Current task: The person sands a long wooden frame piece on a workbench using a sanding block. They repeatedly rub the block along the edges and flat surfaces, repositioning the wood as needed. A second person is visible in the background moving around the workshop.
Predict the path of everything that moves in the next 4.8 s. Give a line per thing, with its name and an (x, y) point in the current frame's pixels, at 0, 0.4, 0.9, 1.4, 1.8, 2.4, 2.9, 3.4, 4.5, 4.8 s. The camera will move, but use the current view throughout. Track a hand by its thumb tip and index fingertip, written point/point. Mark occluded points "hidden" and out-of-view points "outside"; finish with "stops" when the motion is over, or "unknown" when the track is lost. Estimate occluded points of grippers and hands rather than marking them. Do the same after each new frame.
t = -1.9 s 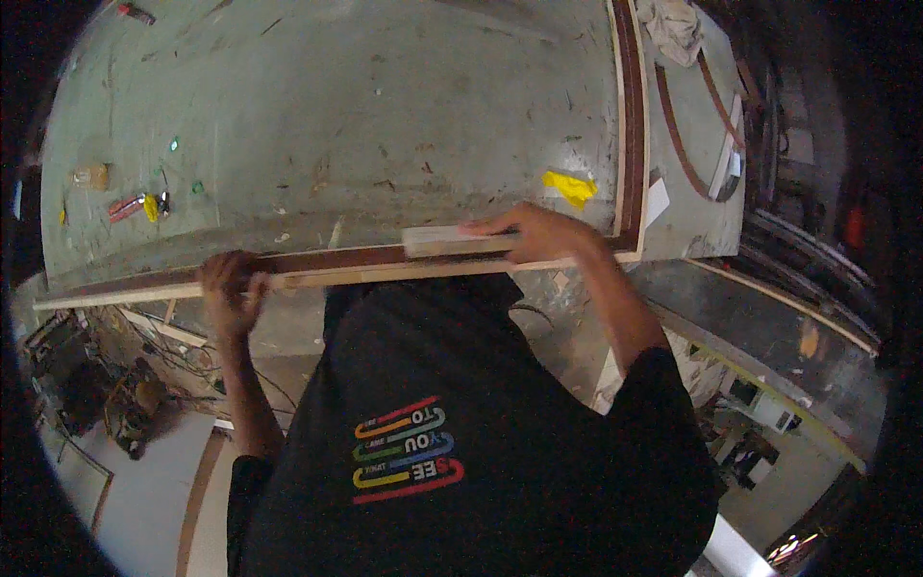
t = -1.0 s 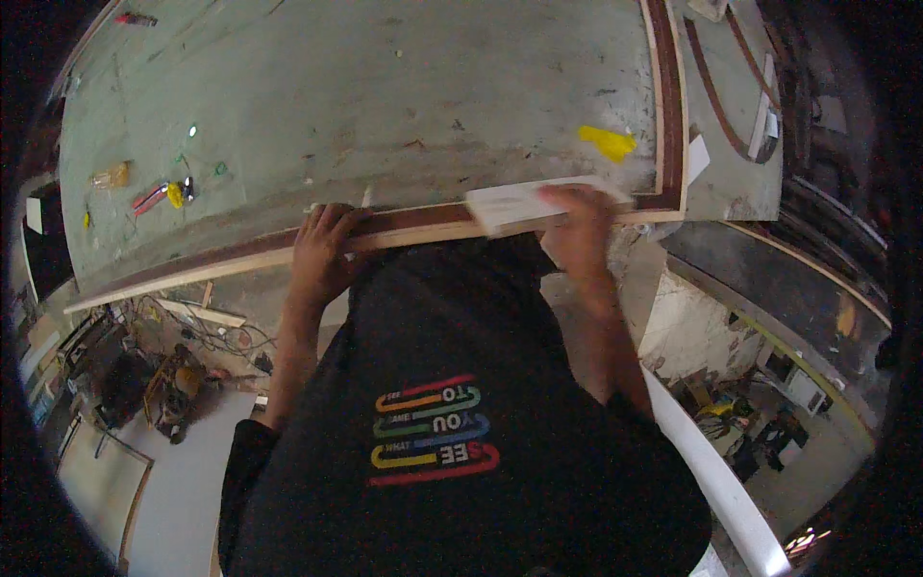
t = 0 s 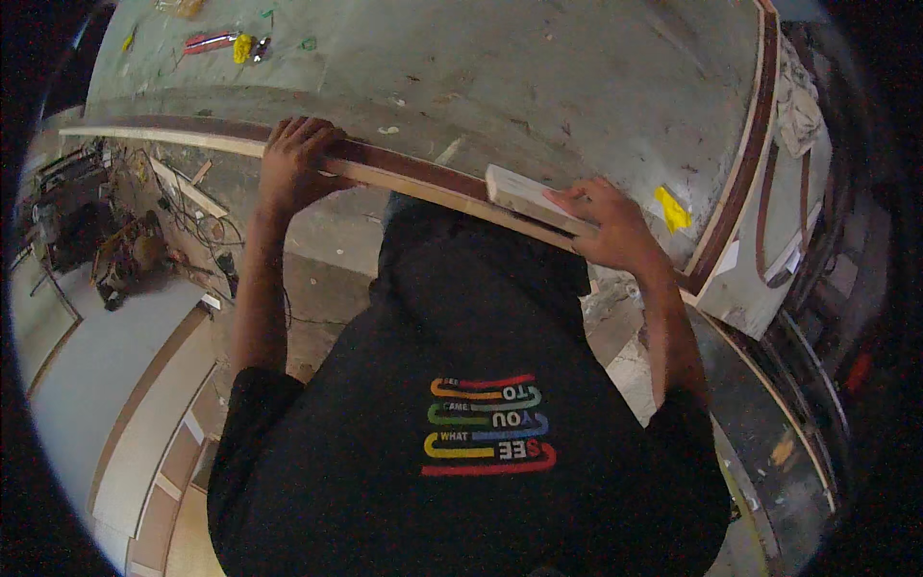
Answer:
sanding block with white back and maroon sandpaper: (545, 203) (447, 172) (362, 149) (330, 145) (421, 173) (355, 173) (325, 161) (335, 170) (360, 187) (380, 183)
left hand: (352, 179)/(343, 138) (328, 175)/(312, 130) (309, 164)/(277, 120) (313, 162)/(274, 122) (310, 172)/(275, 126) (297, 150)/(275, 127) (280, 142)/(277, 128) (270, 141)/(268, 128) (276, 183)/(266, 156) (272, 193)/(261, 172)
right hand: (569, 234)/(542, 191) (487, 217)/(456, 164) (412, 197)/(374, 142) (379, 189)/(339, 138) (463, 216)/(401, 159) (414, 210)/(346, 148) (389, 197)/(324, 142) (397, 205)/(337, 158) (406, 224)/(351, 173) (417, 219)/(359, 173)

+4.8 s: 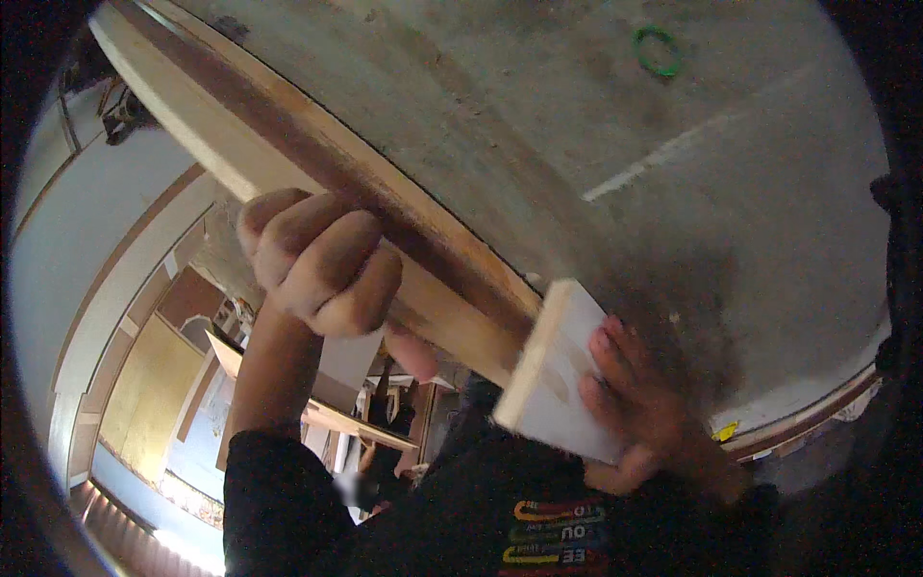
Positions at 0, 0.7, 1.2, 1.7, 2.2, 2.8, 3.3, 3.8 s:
sanding block with white back and maroon sandpaper: (570, 378) (733, 261) (767, 229) (764, 229) (764, 230) (761, 225) stops
left hand: (378, 265)/(373, 254) (483, 262)/(496, 230) (519, 213)/(528, 193) (520, 226)/(537, 200) (518, 217)/(527, 203) (523, 217)/(548, 211) (454, 176)/(468, 165) (502, 324)/(536, 261)
right hand: (583, 464)/(562, 383) (766, 319)/(791, 265) (763, 300)/(791, 293) (768, 300)/(793, 296) stops

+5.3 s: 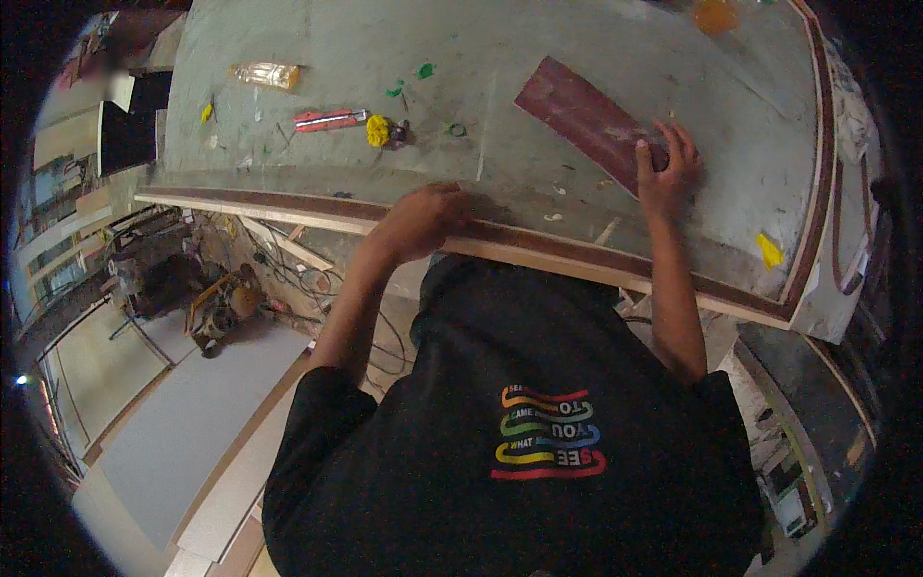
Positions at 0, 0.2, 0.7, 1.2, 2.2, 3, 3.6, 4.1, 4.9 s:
left hand: (455, 221)/(467, 213) (465, 220)/(469, 209) (475, 220)/(484, 210) (446, 218)/(450, 205) (445, 214)/(445, 208) (384, 202)/(389, 202) (368, 203)/(371, 197) stops

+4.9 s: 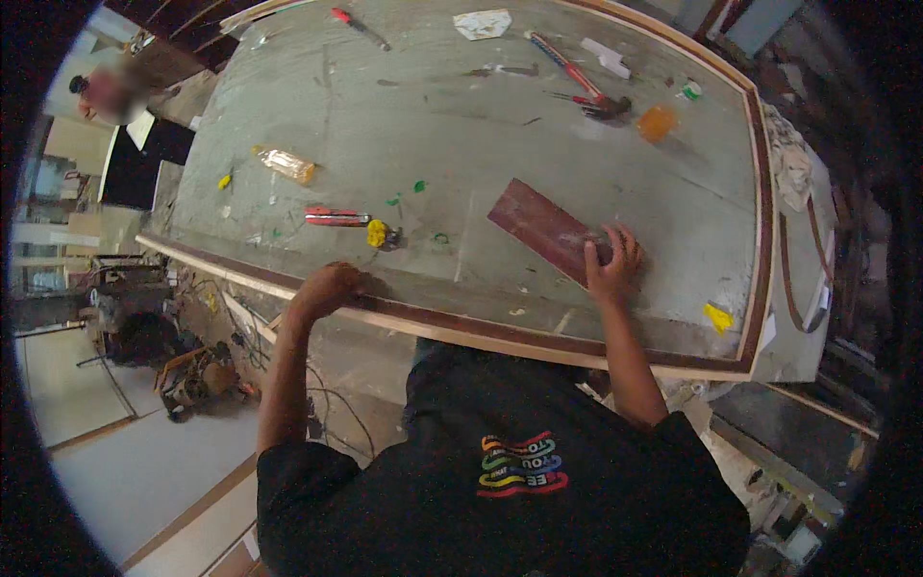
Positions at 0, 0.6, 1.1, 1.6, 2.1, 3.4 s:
sanding block with white back and maroon sandpaper: (549, 234) (549, 232) (554, 235) (554, 235) (548, 240) (432, 311)
left hand: (355, 292)/(358, 287) (338, 284)/(339, 282) (343, 289)/(337, 285) (347, 286)/(339, 285) (343, 286)/(336, 286) (281, 278)/(270, 259)
right hand: (588, 245)/(607, 228) (588, 243)/(607, 226) (571, 131)/(581, 104) (582, 120)/(589, 104) (549, 255)/(568, 206) (463, 331)/(417, 292)

